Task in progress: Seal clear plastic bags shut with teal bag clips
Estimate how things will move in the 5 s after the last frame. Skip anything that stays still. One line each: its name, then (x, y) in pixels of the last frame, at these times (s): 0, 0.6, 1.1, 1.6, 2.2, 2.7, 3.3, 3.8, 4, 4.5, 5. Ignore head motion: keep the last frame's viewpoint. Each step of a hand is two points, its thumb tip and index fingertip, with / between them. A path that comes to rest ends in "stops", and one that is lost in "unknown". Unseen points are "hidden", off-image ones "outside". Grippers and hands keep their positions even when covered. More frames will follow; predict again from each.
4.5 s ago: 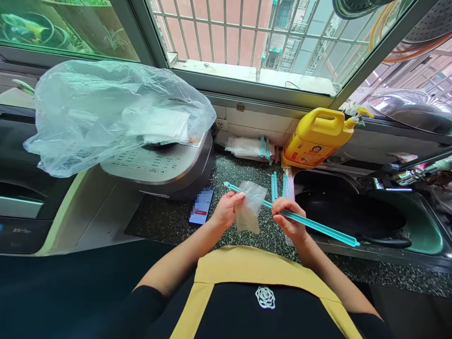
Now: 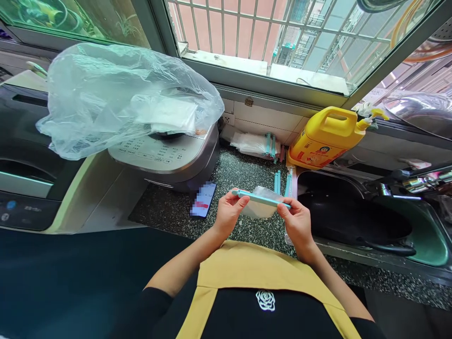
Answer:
teal bag clip: (261, 200) (262, 201) (262, 201) (259, 200) (255, 194) (270, 171) (270, 145) stops
small folded clear plastic bag: (261, 204) (262, 205) (261, 205) (257, 204) (255, 199) (256, 183) (255, 145) stops
left hand: (249, 197)/(248, 197) (251, 196)/(250, 199) (249, 196)/(250, 199) (247, 195)/(246, 199) (251, 197)/(252, 187) (244, 185)/(241, 186) (243, 138)/(244, 139) (243, 140)/(241, 138) (243, 138)/(241, 136) (214, 137)/(211, 147) (162, 129)/(166, 129)
right hand: (276, 203)/(276, 203) (276, 206)/(274, 209) (276, 207)/(274, 209) (271, 206)/(269, 205) (271, 201)/(269, 201) (275, 187)/(279, 190) (266, 147)/(272, 149) (264, 149)/(268, 149) (269, 146)/(272, 147) (219, 131)/(217, 134) (183, 113)/(184, 119)

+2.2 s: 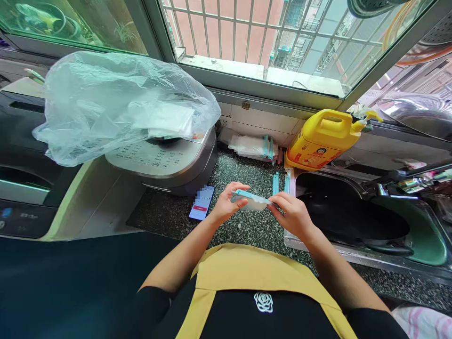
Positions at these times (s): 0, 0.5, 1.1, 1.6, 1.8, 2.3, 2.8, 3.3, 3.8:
teal bag clip: (253, 197) (267, 173) (267, 147) (265, 148) (268, 148) (268, 149) (267, 150) (266, 153) hidden
small folded clear plastic bag: (253, 202) (254, 186) (253, 147) (252, 149) (253, 147) (252, 148) (251, 149) (247, 151) (247, 151)
clear plastic bag: hidden hidden hidden hidden hidden hidden (162, 120) (201, 155) (274, 219)
left hand: (249, 200)/(250, 190) (242, 188)/(239, 189) (241, 141)/(242, 141) (241, 142)/(239, 141) (241, 141)/(239, 139) (211, 141)/(208, 151) (159, 134)/(163, 135) (211, 112)/(204, 96) (290, 157)/(278, 160)
right hand: (269, 204)/(267, 203) (273, 190)/(277, 192) (264, 149)/(270, 152) (262, 151)/(266, 151) (266, 149)/(269, 149) (216, 135)/(214, 138) (180, 118)/(181, 124) (211, 97)/(231, 110) (295, 155)/(300, 166)

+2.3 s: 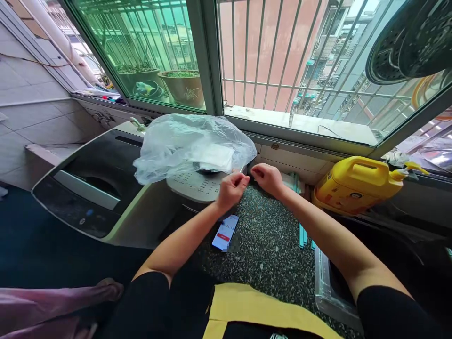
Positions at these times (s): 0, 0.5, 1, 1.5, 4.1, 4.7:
teal bag clip: (296, 187) (299, 190) (305, 195) stops
small folded clear plastic bag: (280, 184) (282, 186) (287, 192) stops
clear plastic bag: hidden (213, 158) (245, 191) (312, 264) (300, 236) (317, 215)
left hand: (249, 178)/(245, 186) (209, 168)/(212, 169) (258, 160)/(254, 149) (326, 203)/(313, 204) (295, 251)/(295, 251) (279, 194)/(279, 196)
right hand: (251, 172)/(249, 174) (225, 156)/(224, 160) (261, 152)/(274, 160) (333, 206)/(337, 214) (336, 255)/(324, 237) unknown

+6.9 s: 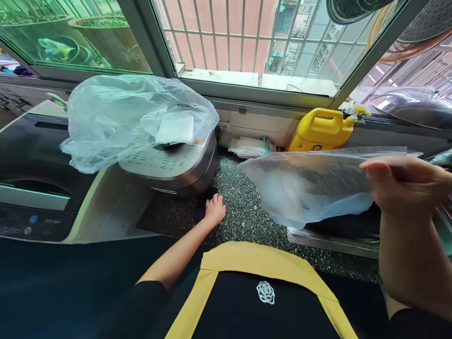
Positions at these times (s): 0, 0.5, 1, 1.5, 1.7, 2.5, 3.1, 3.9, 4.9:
clear plastic bag: (311, 186) (320, 180) (306, 155) (304, 155) (301, 156) (289, 164) (274, 161) (268, 177) (257, 196)
left hand: (224, 204)/(225, 199) (250, 157)/(245, 152) (241, 169)/(243, 155) (241, 161)/(242, 155) (249, 131)/(245, 130) (289, 145)/(282, 163) (212, 115)/(214, 129) (250, 179)/(241, 183) (234, 181)/(234, 186)
right hand: (364, 162)/(361, 166) (407, 148)/(389, 153) (430, 122)/(407, 134) (422, 119)/(399, 133) (404, 125)/(390, 135) (319, 170)/(323, 175) unknown

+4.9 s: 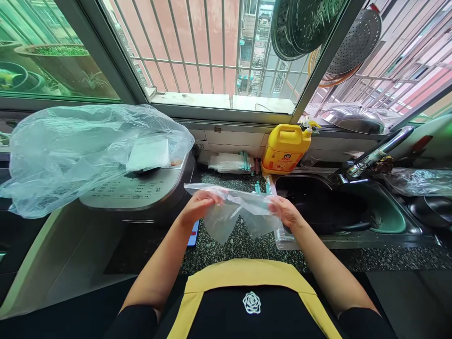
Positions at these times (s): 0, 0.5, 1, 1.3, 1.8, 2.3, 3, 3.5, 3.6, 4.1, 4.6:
clear plastic bag: (239, 211) (244, 199) (261, 193) (255, 191) (248, 184) (247, 182) (240, 191) (213, 195) (215, 197) (229, 206) (242, 227)
left hand: (214, 200)/(215, 205) (210, 194)/(217, 187) (214, 179)/(208, 185) (245, 190)/(239, 196) (255, 193)/(254, 202) (249, 189)/(254, 194) (248, 192)/(247, 197) (176, 165)/(178, 174) (179, 163)/(182, 175) (195, 170)/(193, 183) (253, 178)/(243, 179)
right hand: (275, 197)/(269, 201) (279, 179)/(281, 184) (307, 195)/(316, 200) (273, 202)/(278, 209) (258, 194)/(259, 197) (254, 193)/(254, 193) (249, 194)/(247, 193) (248, 232)/(250, 237) (249, 241)/(248, 237) (259, 182)/(260, 188) (238, 187)/(241, 190)

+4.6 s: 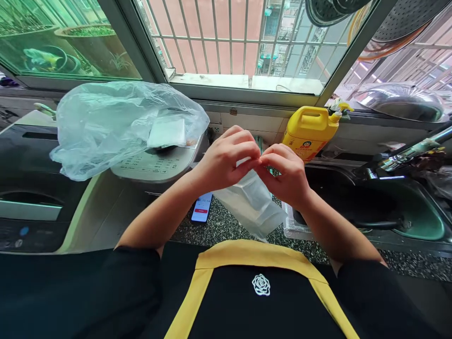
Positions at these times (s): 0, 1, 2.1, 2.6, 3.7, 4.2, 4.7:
clear plastic bag: (251, 204) (231, 186) (253, 187) (248, 182) (247, 166) (259, 160) (251, 169)
right hand: (250, 165)/(253, 169) (285, 197)/(282, 204) (289, 164)/(293, 171) (279, 167)/(283, 146) (319, 137)/(312, 122) (279, 165)/(282, 172) (261, 174)/(266, 182)

